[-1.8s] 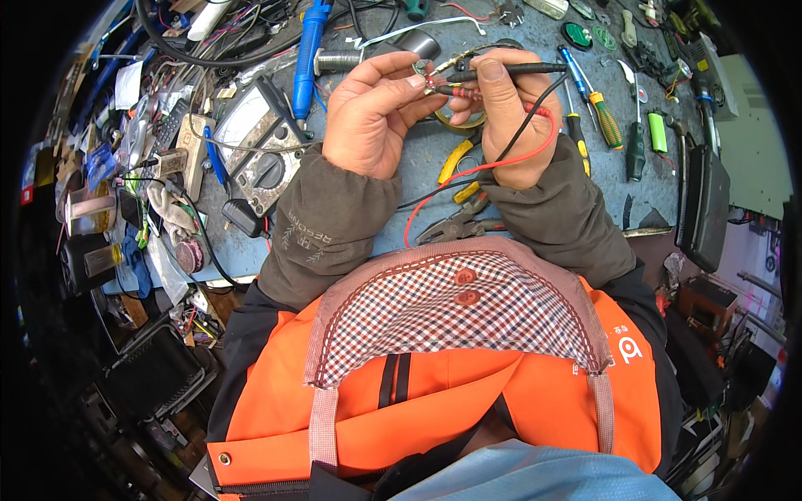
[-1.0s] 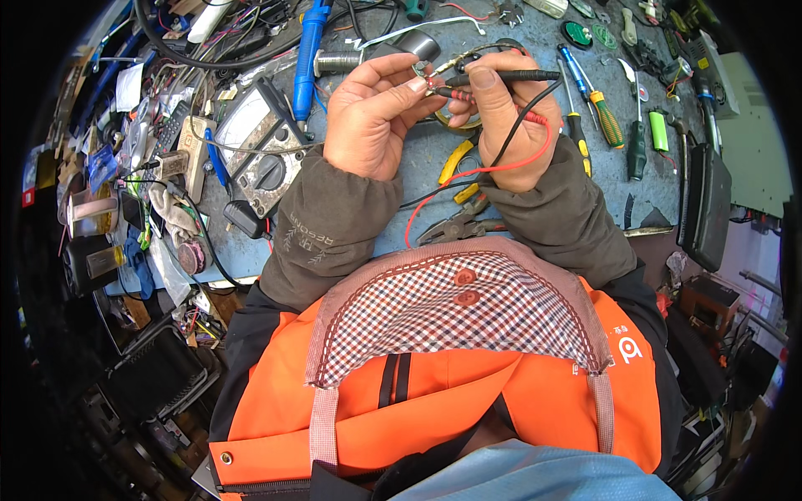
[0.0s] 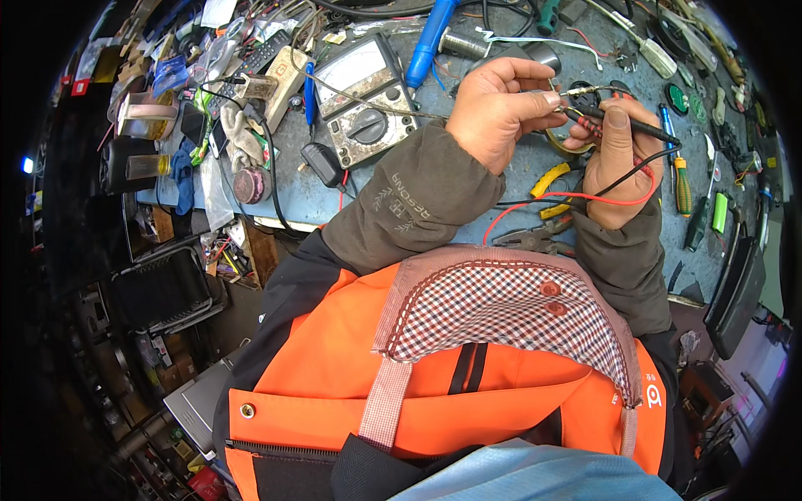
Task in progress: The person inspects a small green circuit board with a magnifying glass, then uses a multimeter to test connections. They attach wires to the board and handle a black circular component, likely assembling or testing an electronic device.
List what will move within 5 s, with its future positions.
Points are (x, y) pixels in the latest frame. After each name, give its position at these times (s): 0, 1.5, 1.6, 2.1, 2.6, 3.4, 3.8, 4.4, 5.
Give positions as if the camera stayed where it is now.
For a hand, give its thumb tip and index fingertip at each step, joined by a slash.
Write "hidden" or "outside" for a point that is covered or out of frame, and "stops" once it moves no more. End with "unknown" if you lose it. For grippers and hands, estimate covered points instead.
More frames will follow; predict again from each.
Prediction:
small green circuit board: (554, 93) (538, 90) (537, 91) (538, 92) (542, 93) (547, 90) (543, 81) (543, 76) (558, 100)
red multimeter probe: (589, 125) (600, 135) (599, 134) (599, 133) (594, 130) (620, 155) (629, 170) hidden hidden
black multimeter probe: (623, 121) (641, 134) (639, 132) (637, 128) (630, 121) (625, 123) (639, 140) (561, 237) (522, 226)
left hand: (552, 95)/(552, 74) (515, 84)/(535, 67) (514, 83)/(534, 67) (514, 80)/(534, 67) (518, 81)/(536, 70) (530, 76)/(533, 78) (533, 85)/(529, 75) (539, 91)/(541, 62) (553, 109)/(555, 87)
right hand: (614, 113)/(606, 103) (609, 119)/(603, 111) (608, 118)/(603, 110) (608, 112)/(601, 104) (603, 109)/(595, 100) (588, 108)/(594, 107) (601, 119)/(614, 111) (561, 232)/(566, 220) (531, 217)/(533, 207)

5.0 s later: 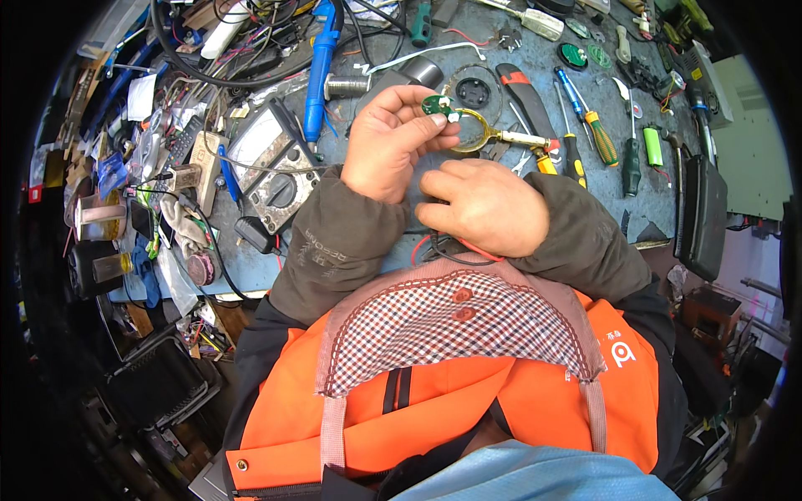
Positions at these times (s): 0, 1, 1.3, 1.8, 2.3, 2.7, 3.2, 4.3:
red multimeter probe: hidden hidden hidden hidden hidden hidden (463, 179) (483, 156)
black multimeter probe: (435, 238) (436, 220) (434, 221) (435, 222) (436, 222) (440, 218) (441, 205) (441, 205)
right hand: (447, 226)/(445, 216) (443, 218)/(448, 209) (444, 222)/(450, 211) (446, 221)/(450, 210) (448, 222)/(452, 211) (451, 219)/(438, 205) (517, 182)/(496, 167) outside

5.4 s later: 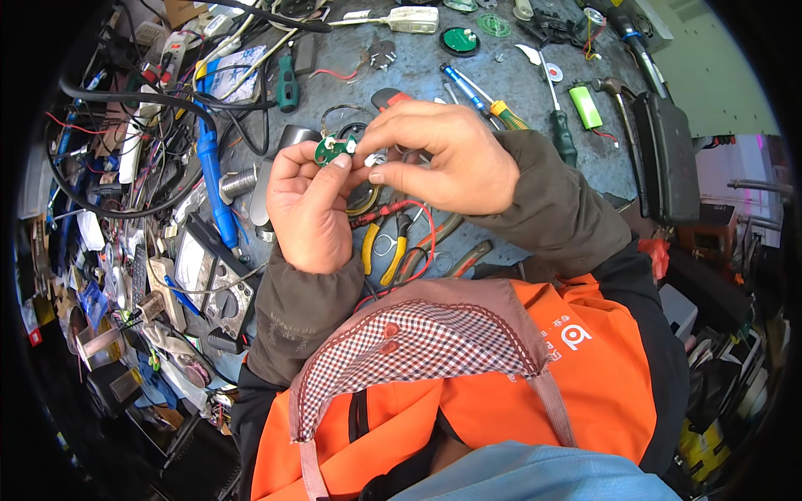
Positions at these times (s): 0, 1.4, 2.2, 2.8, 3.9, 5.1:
small green circuit board: (332, 152) (339, 152) (343, 150) stops
white ribbon cable: (376, 159) (408, 144) (412, 149) (409, 151) (407, 163) (376, 163)
left hand: (338, 159)/(324, 148) (348, 160)/(329, 148) (352, 159)/(335, 146) (361, 160)/(338, 149) stops
right hand: (386, 174)/(368, 152) (397, 153)/(396, 147) (398, 155)/(396, 149) (388, 159)/(390, 151) (389, 139)/(378, 147) (373, 142)/(366, 138)

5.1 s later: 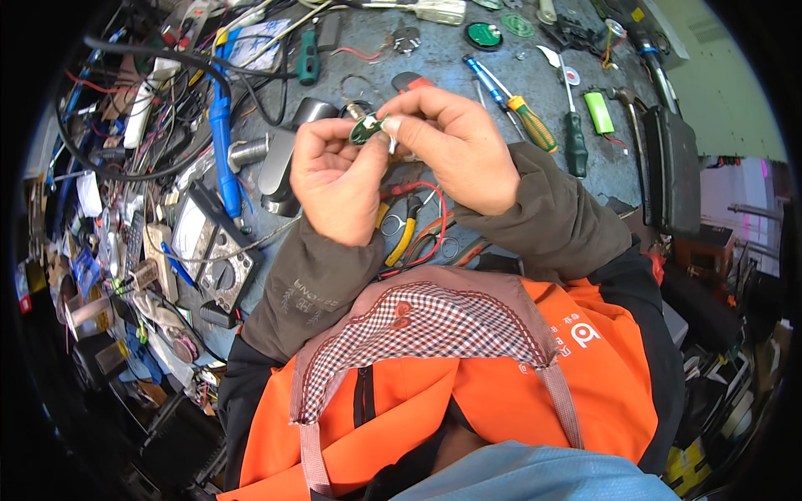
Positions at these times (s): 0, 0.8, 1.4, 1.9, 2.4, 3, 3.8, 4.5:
small green circuit board: (366, 129) (324, 126) (308, 118) (311, 116) (312, 116) (321, 122) (361, 133) (361, 131)
white ribbon cable: (393, 142) (409, 155) (380, 181) (384, 189) (384, 190) (415, 140) (444, 156) (444, 153)
round black component with green circuit back: (484, 36) (486, 36) (418, 112) stops
left hand: (381, 136)/(356, 127) (337, 129)/(320, 118) (316, 129)/(307, 117) (317, 130)/(308, 118) (317, 131)/(308, 117) (329, 135)/(309, 114) (368, 145)/(346, 118) (366, 145)/(348, 118)
right hand: (395, 119)/(386, 116) (492, 45)/(498, 23) (427, 129)/(407, 80) (462, 247)/(446, 222) (451, 267)/(441, 234) (483, 103)/(471, 90) (452, 105)/(438, 84) (450, 98)/(439, 80)

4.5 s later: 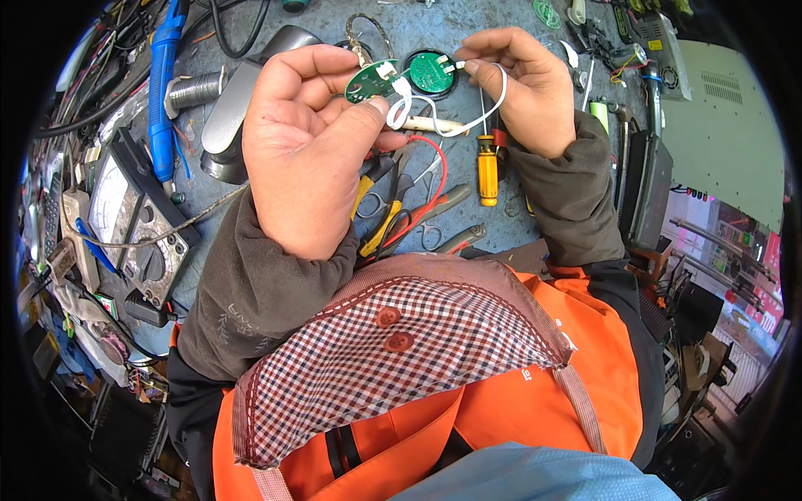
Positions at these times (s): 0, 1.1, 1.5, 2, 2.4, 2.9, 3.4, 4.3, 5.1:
small green circuit board: (372, 80) (384, 88) (385, 87) (386, 88) (387, 88) (386, 87) (386, 87) (378, 83) (345, 64)
white ribbon cable: (460, 130) (457, 150) (458, 153) (458, 149) (458, 154) (458, 157) (460, 152) (457, 151) (433, 112)
left hand: (376, 100)/(357, 58) (384, 105)/(369, 63) (383, 105)/(368, 63) (384, 104)/(369, 63) (382, 101)/(369, 65) (383, 100)/(370, 62) (383, 100)/(370, 64) (378, 97)/(366, 58) (347, 81)/(335, 55)
right hand: (469, 67)/(464, 44) (472, 63)/(452, 54) (475, 70)/(445, 59) (466, 68)/(451, 49) (473, 68)/(445, 50) (469, 78)/(430, 58) (476, 65)/(440, 43) (467, 68)/(443, 40) (470, 62)/(473, 48)

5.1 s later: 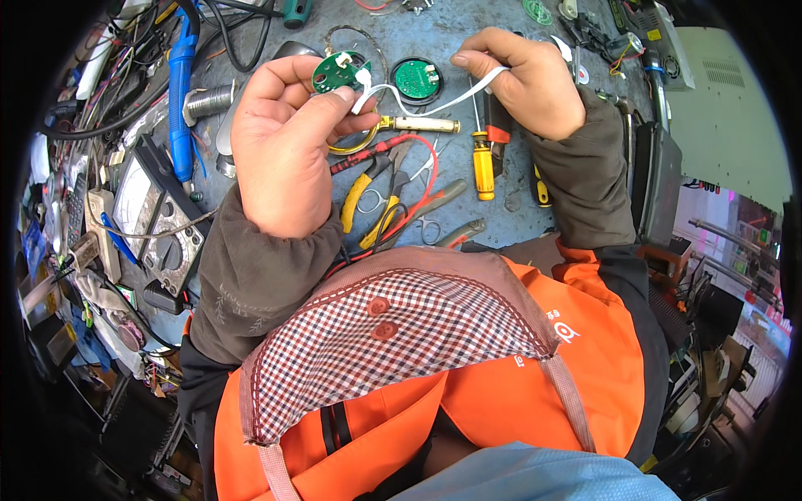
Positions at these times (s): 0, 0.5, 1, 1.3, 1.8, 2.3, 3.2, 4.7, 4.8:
small green circuit board: (338, 74) (346, 80) (353, 85) (356, 84) (365, 89) (369, 89) (358, 86) (331, 78) (326, 77)
white ribbon cable: (426, 113) (439, 114) (444, 128) (445, 124) (446, 159) (445, 162) (432, 155) (405, 134) (399, 128)
round black component with green circuit back: (415, 81) (415, 81) (415, 81) (415, 81) (415, 81) (415, 81) (418, 77) (504, 76) (498, 76)
left hand: (341, 88)/(331, 67) (351, 96)/(337, 73) (359, 99)/(346, 73) (359, 98)/(348, 75) (364, 103)/(358, 78) (366, 99)/(358, 77) (361, 102)/(350, 78) (326, 93)/(319, 67) (322, 92)/(315, 66)
right hand: (462, 65)/(465, 52) (488, 45)/(474, 33) (487, 50)/(493, 42) (483, 53)/(476, 46) (473, 70)/(454, 65) (461, 75)/(446, 67) (440, 92)/(430, 38) (468, 112)/(471, 26) (465, 106)/(474, 34)

